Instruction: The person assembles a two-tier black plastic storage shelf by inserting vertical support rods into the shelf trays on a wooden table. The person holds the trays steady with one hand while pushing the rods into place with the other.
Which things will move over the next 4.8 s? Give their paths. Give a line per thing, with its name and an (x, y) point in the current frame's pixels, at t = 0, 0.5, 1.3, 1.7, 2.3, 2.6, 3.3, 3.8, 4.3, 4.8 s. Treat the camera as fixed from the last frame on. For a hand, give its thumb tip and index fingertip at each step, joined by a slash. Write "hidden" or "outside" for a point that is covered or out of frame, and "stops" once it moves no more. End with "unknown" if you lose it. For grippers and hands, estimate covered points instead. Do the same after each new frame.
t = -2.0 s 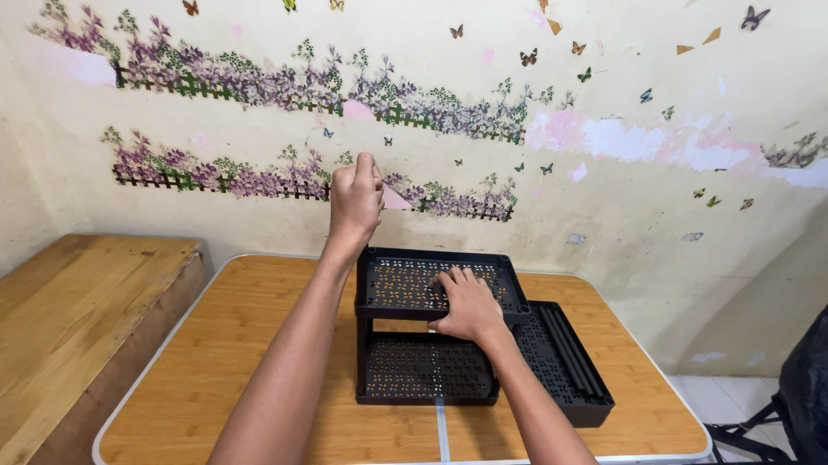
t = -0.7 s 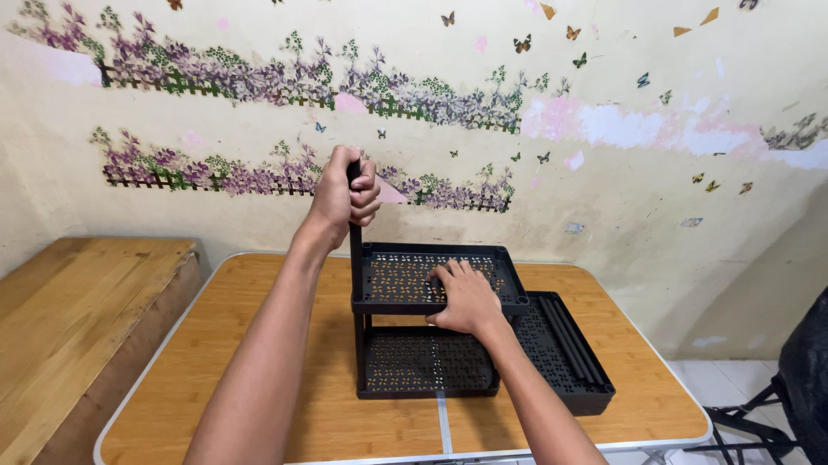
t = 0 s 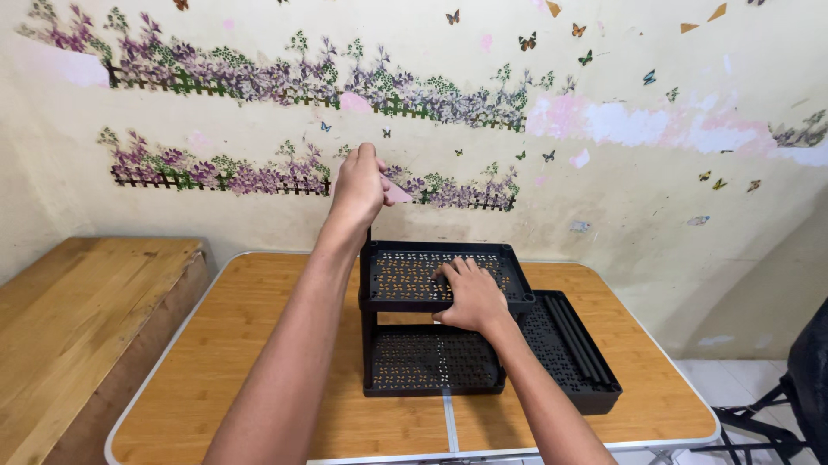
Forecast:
left hand: (367, 147)/(384, 169) (365, 148)/(380, 203) (363, 149)/(361, 197) (358, 150)/(379, 171) (367, 145)/(377, 196) (355, 146)/(364, 189) stops

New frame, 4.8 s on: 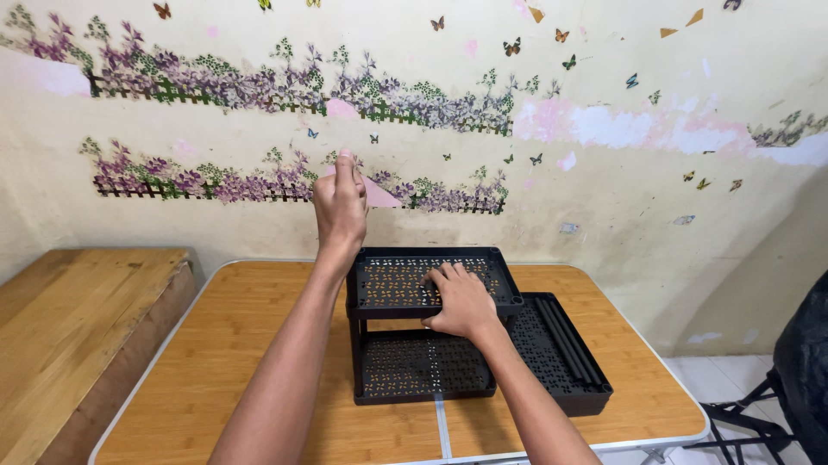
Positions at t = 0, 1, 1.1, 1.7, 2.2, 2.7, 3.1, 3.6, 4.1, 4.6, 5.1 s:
left hand: (342, 151)/(354, 198) (338, 153)/(352, 199) (339, 154)/(353, 201) (343, 144)/(353, 198) (339, 148)/(340, 193) (336, 151)/(355, 193) (336, 154)/(354, 201) (343, 153)/(345, 193) (322, 150)/(342, 197) (338, 153)/(352, 203) (338, 157)/(350, 216)

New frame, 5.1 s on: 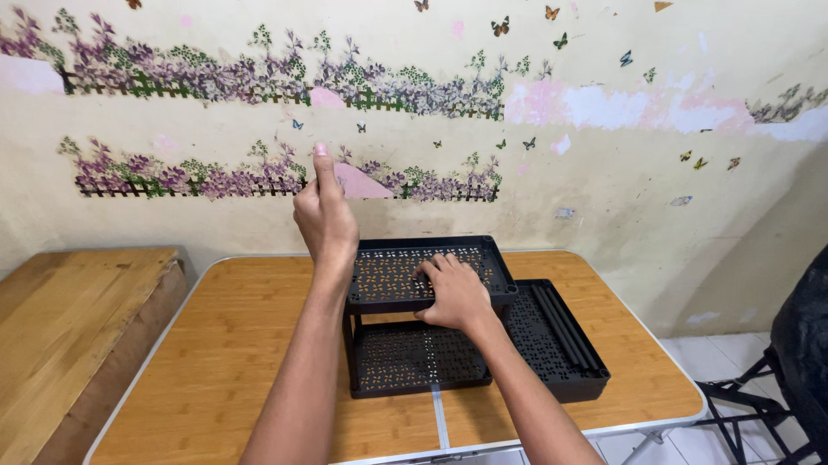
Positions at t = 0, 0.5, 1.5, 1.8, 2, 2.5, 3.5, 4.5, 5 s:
left hand: (320, 150)/(336, 211) (324, 145)/(326, 201) (329, 150)/(344, 194) (326, 149)/(337, 193) (325, 146)/(322, 189) (323, 150)/(336, 188) (325, 144)/(342, 185) (317, 146)/(334, 185) (322, 145)/(331, 196)

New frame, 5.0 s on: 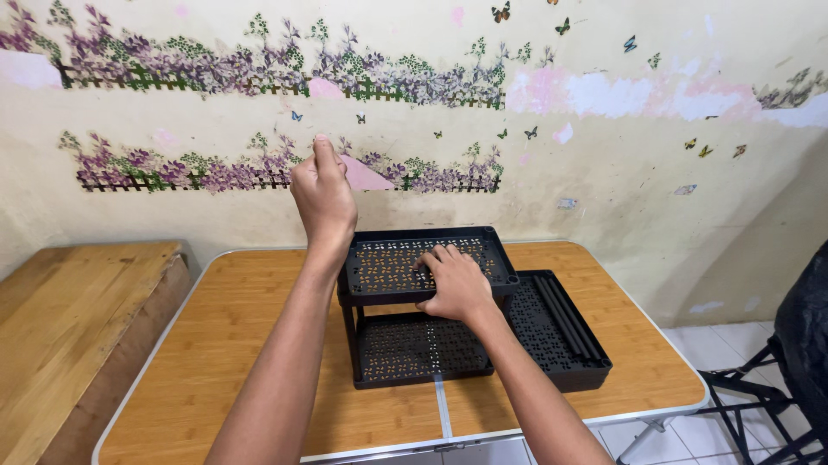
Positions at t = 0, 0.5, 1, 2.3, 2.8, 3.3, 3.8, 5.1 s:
black plastic support rod: (335, 223) (335, 223) (334, 223) (334, 223) (332, 227) (335, 220) (334, 222) (313, 214)
left hand: (319, 136)/(329, 188) (320, 140)/(337, 183) (322, 134)/(323, 177) (328, 136)/(340, 187) (325, 135)/(332, 180) (312, 183)/(347, 221) (319, 184)/(341, 219) (535, 343)/(536, 331)
right hand: (420, 307)/(422, 266) (420, 307)/(421, 268) (422, 307)/(421, 268) (424, 307)/(421, 268) (425, 306)/(420, 268) (423, 305)/(419, 267) (423, 305)/(420, 267) (555, 314)/(559, 298)

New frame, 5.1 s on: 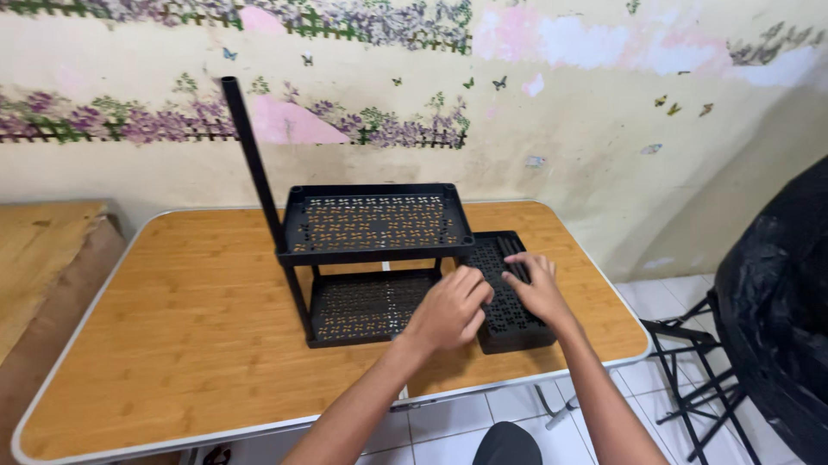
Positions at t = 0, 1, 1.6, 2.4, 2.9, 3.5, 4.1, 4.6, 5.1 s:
black two-tier plastic shelf: (375, 261) (375, 261) (375, 261) (352, 275) (357, 267) (358, 273) (382, 263) (375, 267) (363, 260)
black plastic support rod: hidden (501, 275) (492, 220) (375, 199) (356, 204) (353, 190) (405, 179) (403, 199) (381, 169)
left hand: (480, 312)/(482, 300) (512, 315)/(503, 293) (506, 265)/(501, 261) (334, 235)/(330, 225) (319, 230)/(315, 214) (326, 212)/(321, 201) (364, 193)/(366, 181) (366, 215)/(365, 203) (358, 197)/(360, 195)
right hand: (506, 277)/(511, 261) (521, 306)/(524, 289) (500, 281)/(497, 265) (401, 223)/(395, 210) (394, 237)/(395, 198) (415, 231)/(381, 199) (439, 243)/(420, 210) (419, 247)/(413, 217) (399, 229)/(404, 208)

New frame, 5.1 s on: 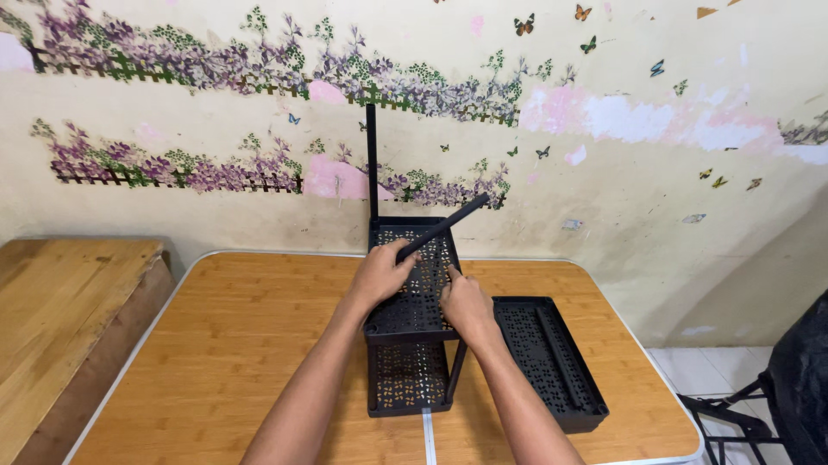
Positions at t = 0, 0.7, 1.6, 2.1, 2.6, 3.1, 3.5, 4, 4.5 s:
black plastic support rod: (436, 230) (423, 212) (337, 211) (360, 226) (378, 241) stops
left hand: (414, 255)/(415, 253) (412, 235)/(409, 239) (363, 225)/(370, 249) (386, 250)/(377, 271) (399, 270)/(383, 289) (400, 265)/(389, 286) (381, 156)/(390, 194) (368, 165)/(387, 197) (373, 165)/(387, 202)
right hand: (449, 287)/(453, 265) (432, 286)/(423, 269) (402, 295)/(414, 265) (409, 293)/(419, 266) (411, 291)/(421, 271) (410, 292)/(419, 272) (411, 292)/(421, 272) (407, 288)/(419, 270) (406, 288)/(419, 273)

